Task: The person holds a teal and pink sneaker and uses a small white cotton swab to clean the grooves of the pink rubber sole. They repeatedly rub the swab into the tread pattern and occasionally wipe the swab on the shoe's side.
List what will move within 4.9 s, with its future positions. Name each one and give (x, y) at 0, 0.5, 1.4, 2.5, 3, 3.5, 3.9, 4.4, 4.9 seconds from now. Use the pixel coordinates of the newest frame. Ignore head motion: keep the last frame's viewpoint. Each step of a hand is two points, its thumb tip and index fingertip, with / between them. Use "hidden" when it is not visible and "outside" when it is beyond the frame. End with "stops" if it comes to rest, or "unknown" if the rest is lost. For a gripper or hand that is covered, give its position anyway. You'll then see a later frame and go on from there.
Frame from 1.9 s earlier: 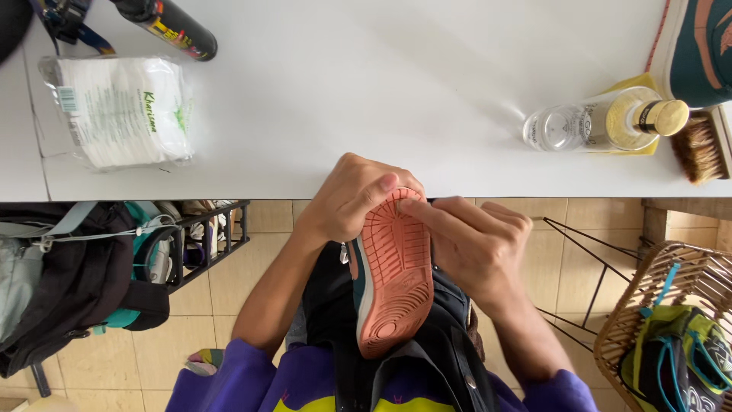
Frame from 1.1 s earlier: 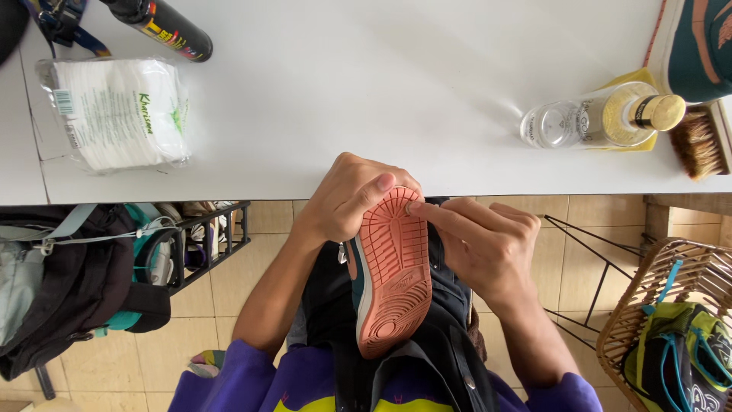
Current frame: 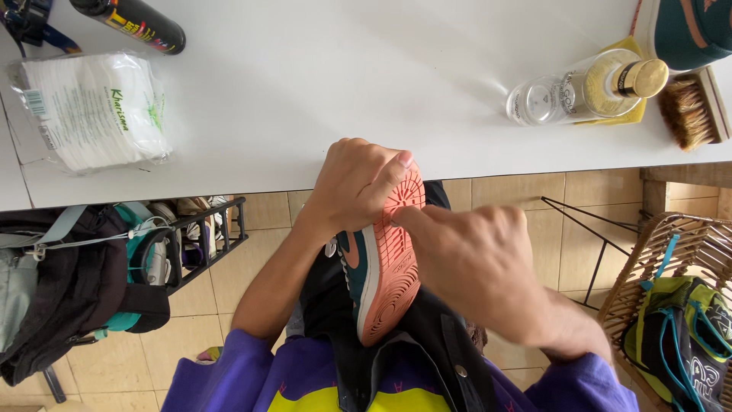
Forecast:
teal and pink sneaker: (383, 257) (384, 255) (384, 252) (376, 246) (379, 244) (381, 242) (376, 245) (384, 247) (385, 252)
small white cotton swab: (393, 219) (413, 210) (387, 205) (399, 217) (394, 204) (406, 190) (388, 201) (418, 198) (429, 187)
left hand: (406, 155)/(368, 178) (387, 154)/(411, 181) (393, 138)/(372, 186) (356, 164)/(398, 175) (392, 146)/(389, 179) (377, 140)/(370, 180) (379, 146)/(367, 182) (377, 161)/(400, 173) (422, 194)/(437, 178)
right hand: (447, 223)/(413, 235) (438, 211)/(425, 206) (410, 207)/(392, 209) (425, 219)/(408, 216) (425, 206)/(402, 212) (430, 199)/(408, 196) (416, 204)/(395, 206) (436, 195)/(421, 193) (437, 185)/(434, 179)

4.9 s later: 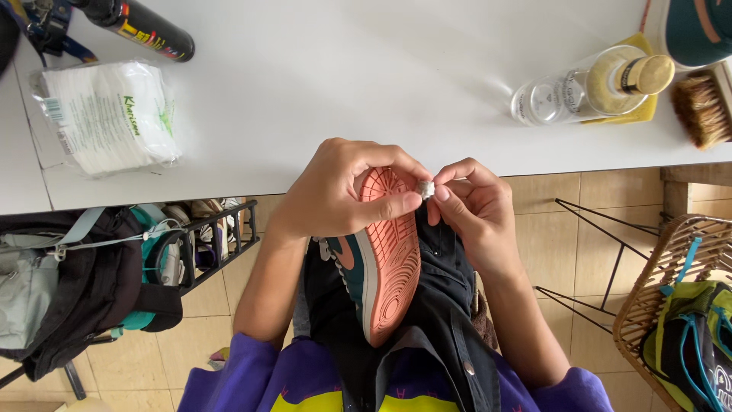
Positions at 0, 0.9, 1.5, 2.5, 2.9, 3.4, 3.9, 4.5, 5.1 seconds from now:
teal and pink sneaker: (381, 254) (382, 253) (375, 258) (366, 258) (370, 250) (374, 252) (379, 262) (380, 257) (391, 256)
small white cotton swab: (427, 190) (424, 193) (405, 185) (383, 209) (394, 216) (390, 219) (398, 243) (399, 238) (406, 260)
left hand: (417, 196)/(433, 181) (411, 189)/(411, 187) (394, 198)/(397, 183) (380, 205)/(379, 198) (383, 180)/(405, 161) (382, 180)/(399, 169) (388, 192)/(410, 181) (387, 189)/(409, 177) (383, 198)/(415, 183)
right hand: (437, 188)/(433, 182) (414, 191)/(419, 184) (405, 213)/(406, 191) (392, 199)/(383, 199) (404, 212)/(391, 219) (414, 217)/(398, 224) (413, 238)/(401, 245) (420, 232)/(402, 239) (413, 252)/(403, 254)

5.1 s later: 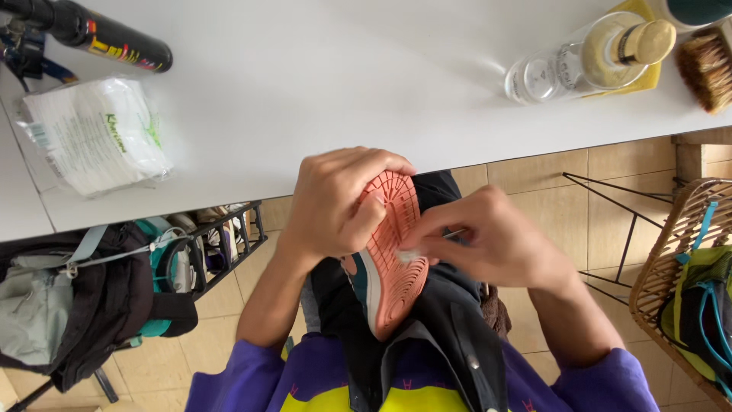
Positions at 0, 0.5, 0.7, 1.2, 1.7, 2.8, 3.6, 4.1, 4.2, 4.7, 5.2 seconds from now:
teal and pink sneaker: (389, 254) (383, 258) (381, 261) (362, 273) (356, 268) (375, 254) (378, 256) (380, 255) (381, 254) (372, 244) (370, 242)
small white cotton swab: (406, 255) (397, 247) (380, 251) (409, 192) (379, 187) (401, 248) (409, 248) (411, 240) (412, 242) (391, 230) (417, 230)
left hand: (376, 195)/(409, 176) (370, 203)/(404, 187) (373, 196)/(407, 183) (355, 192)/(387, 180) (370, 195)/(373, 175) (353, 171)/(401, 182) (355, 170)/(409, 177) (360, 162)/(414, 171) (358, 161)/(412, 170) (342, 129)/(397, 160) (337, 126)/(391, 157)
right hand: (413, 247)/(403, 249) (411, 240)/(393, 242) (425, 274)/(387, 262) (423, 185)/(415, 182) (397, 175)/(390, 181) (434, 254)/(406, 254) (448, 250)/(418, 255) (439, 236)/(419, 247) (437, 236)/(419, 246) (395, 221)/(391, 220) (438, 227)/(420, 231)

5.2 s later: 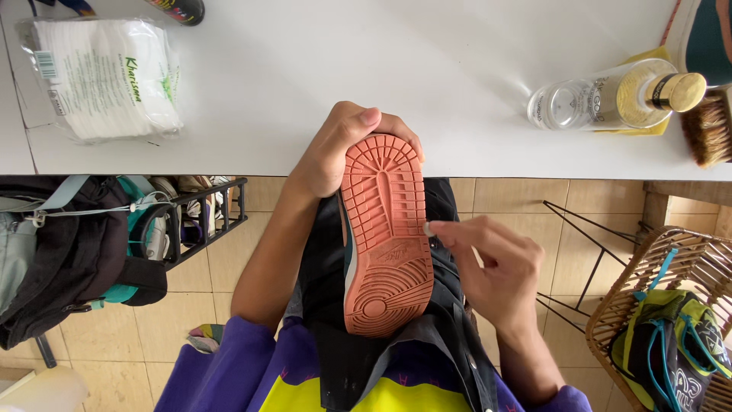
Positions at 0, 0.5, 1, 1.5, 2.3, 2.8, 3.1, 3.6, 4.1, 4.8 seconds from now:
small white cotton swab: (428, 229) (420, 231) (421, 235) (419, 234) (417, 230) (416, 230) (417, 231) (418, 227) (420, 229) (412, 219)
left hand: (376, 114)/(418, 154) (392, 126)/(424, 163) (397, 130)/(424, 167) (391, 138)/(433, 161) (384, 153)/(431, 161) (381, 151)/(428, 159) (382, 151)/(427, 158) (385, 150)/(429, 157) stops
right hand: (448, 229)/(431, 230) (471, 236)/(424, 234) (474, 235)/(427, 240) (467, 233)/(432, 243) (466, 238)/(427, 235) (462, 236)/(423, 233) (464, 236)/(424, 235) (461, 231)/(425, 231) (467, 230)/(432, 235) (460, 224)/(418, 225)

